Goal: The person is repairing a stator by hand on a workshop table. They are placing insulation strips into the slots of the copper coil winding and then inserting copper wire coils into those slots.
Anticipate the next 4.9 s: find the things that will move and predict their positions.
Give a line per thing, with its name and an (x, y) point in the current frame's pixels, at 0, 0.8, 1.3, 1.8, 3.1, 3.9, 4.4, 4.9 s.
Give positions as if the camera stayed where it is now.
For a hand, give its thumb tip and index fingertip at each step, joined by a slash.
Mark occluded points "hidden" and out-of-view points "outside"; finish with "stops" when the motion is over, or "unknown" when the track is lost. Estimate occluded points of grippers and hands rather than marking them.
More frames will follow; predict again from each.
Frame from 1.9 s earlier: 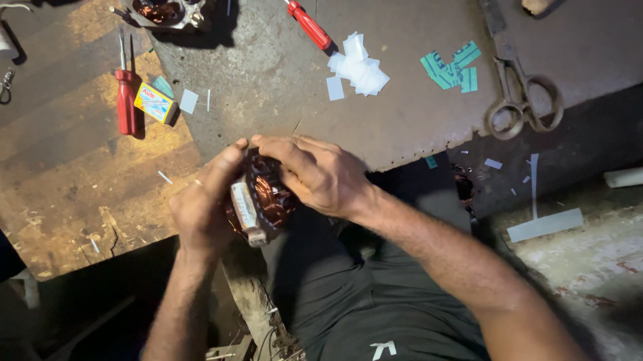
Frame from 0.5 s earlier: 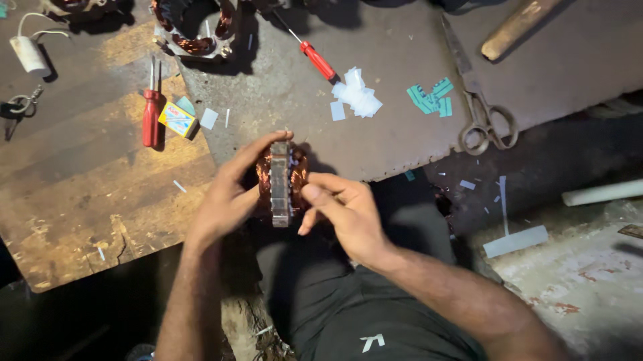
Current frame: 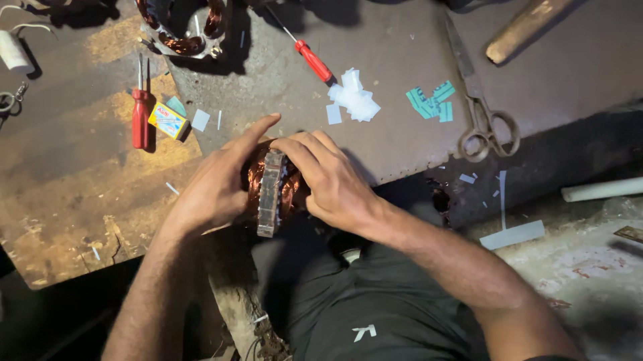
copper-wound stator: (271, 192) (273, 194) (276, 197) (272, 196) (273, 196) (269, 197) (264, 202) (263, 204)
left hand: (271, 192)/(275, 112) (264, 191)/(274, 197) (269, 192)/(274, 202) (271, 186)/(273, 197) (270, 196)/(272, 205) (267, 204)/(278, 196) (253, 208)/(258, 184) (255, 209)/(260, 194)
right hand: (309, 185)/(274, 138) (303, 198)/(307, 176) (313, 201)/(307, 192) (308, 207)/(302, 200) (313, 211)/(314, 195) (315, 202)/(303, 191) (305, 207)/(314, 198) (306, 210)/(311, 202)

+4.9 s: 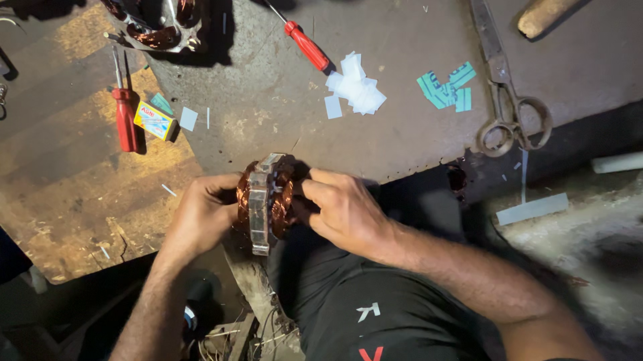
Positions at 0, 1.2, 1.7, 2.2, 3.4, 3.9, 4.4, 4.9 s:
left hand: (257, 204)/(262, 187) (254, 195)/(255, 185) (261, 188)/(258, 171) (262, 189)/(261, 173) (260, 197)/(270, 193) (258, 196)/(257, 180) (255, 195)/(253, 178) (260, 190)/(256, 175)
right hand: (311, 210)/(317, 202) (312, 208)/(314, 200) (315, 215)/(308, 208) (312, 228)/(304, 220) (319, 226)/(315, 211) (303, 208)/(306, 199) (319, 209)/(322, 204) (313, 224)/(311, 220)

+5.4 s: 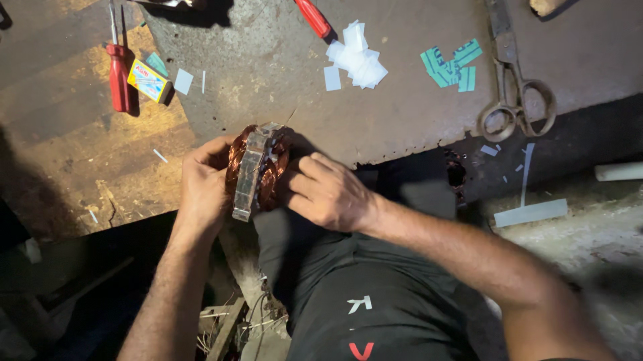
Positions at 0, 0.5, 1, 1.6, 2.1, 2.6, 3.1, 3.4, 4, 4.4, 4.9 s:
white insulation strip: (333, 78) (333, 78) (333, 78) (333, 78) (333, 78) (333, 78) (329, 72) (344, 157) (322, 237) (325, 258) hidden
left hand: (257, 161)/(255, 142) (255, 159)/(254, 144) (252, 157)/(255, 141) (253, 160)/(256, 142) (252, 158)/(257, 142) (261, 163)/(264, 140) (260, 158)/(257, 130) (194, 189)/(197, 193) (316, 242)/(317, 228) (304, 254)/(305, 250) (190, 186)/(188, 179)
right hand: (299, 203)/(306, 200) (296, 201)/(290, 190) (294, 200)/(287, 188) (295, 194)/(284, 176) (295, 194)/(284, 177) (308, 195)/(305, 190) (321, 119)/(330, 80) (346, 181)/(343, 161) (331, 241)/(330, 230) (331, 257)/(333, 247) (293, 175)/(314, 180)

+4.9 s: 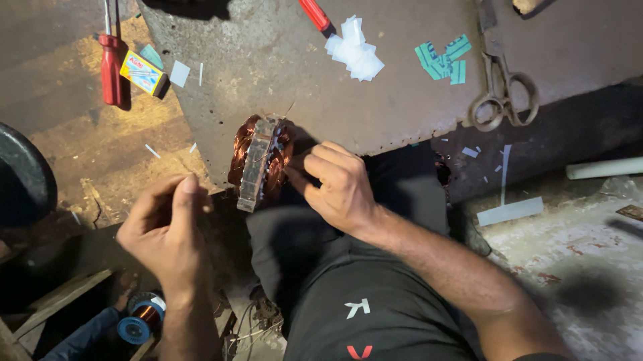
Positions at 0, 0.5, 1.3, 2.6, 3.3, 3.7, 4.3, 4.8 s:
copper-wound stator: (259, 161) (258, 162) (256, 164) (255, 162) (259, 162) (257, 163) (283, 151) (268, 158)
left hand: (188, 181)/(187, 175) (232, 143)/(230, 137) (253, 151)/(252, 149) (252, 151)/(251, 149) (253, 156)/(254, 139) (234, 142)/(235, 135) (285, 153)/(278, 134) (284, 154)/(273, 140)
right hand: (292, 172)/(313, 176) (294, 172)/(308, 170) (304, 173)/(316, 176) (304, 166)/(287, 169) (318, 185)/(304, 180) (321, 183)/(317, 181) (282, 183)/(276, 178) (307, 193)/(277, 184)

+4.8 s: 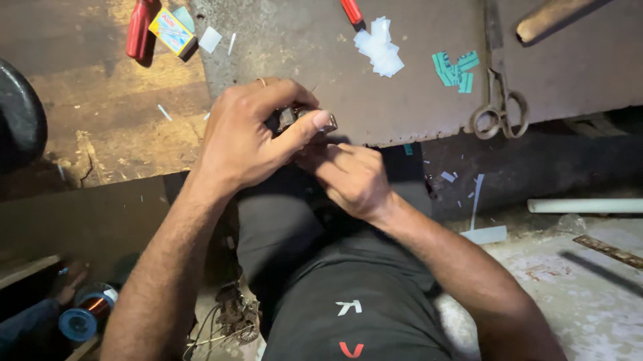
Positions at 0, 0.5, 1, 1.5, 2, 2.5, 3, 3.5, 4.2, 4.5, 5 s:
copper-wound stator: (299, 124) (293, 137) (277, 135) (290, 128) (295, 120) (294, 117) (300, 116) (290, 114) (301, 110) (299, 109) (283, 132)
left hand: (324, 117)/(309, 106) (319, 135)/(331, 98) (296, 135)/(294, 108) (310, 128)/(307, 110) (318, 117)/(315, 105) (315, 116)/(312, 105) (327, 112)/(321, 101) (321, 106)/(292, 51) (325, 104)/(301, 64) (326, 103)/(300, 66) (277, 165)/(239, 86)
right hand: (321, 170)/(298, 154) (337, 131)/(336, 104) (310, 194)/(302, 183) (306, 176)/(288, 164) (282, 158)/(286, 149) (300, 171)/(281, 158) (299, 172)/(288, 162) (324, 182)/(300, 161) (326, 186)/(309, 163) (326, 180)/(326, 178) (298, 183)/(303, 149)

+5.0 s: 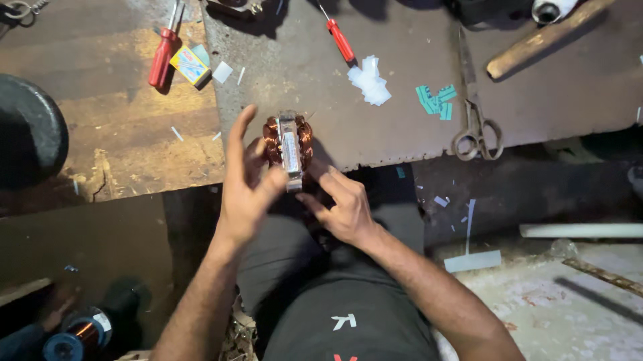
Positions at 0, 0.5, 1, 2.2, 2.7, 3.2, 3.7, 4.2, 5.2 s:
copper-wound stator: (288, 148) (285, 166) (282, 153) (270, 145) (275, 143) (281, 148) (284, 147) (287, 143) (299, 131)
slim red-handled screwdriver: (338, 36) (338, 36) (338, 36) (335, 30) (321, 213) (307, 192) hidden hidden (315, 184)
left hand: (284, 173)/(252, 109) (296, 196)/(266, 164) (255, 151)/(262, 82) (257, 131)/(251, 112) (277, 132)/(254, 101) (281, 138)/(267, 121) (284, 137)/(277, 125) (281, 119)/(289, 113) (301, 109)/(284, 71)
right hand: (301, 196)/(306, 164) (309, 197)/(312, 172) (326, 112)/(302, 80) (333, 34)/outside (321, 218)/(321, 201) (315, 206)/(311, 190) (307, 196)/(305, 192) (245, 234)/(282, 225) (293, 255)/(338, 245)

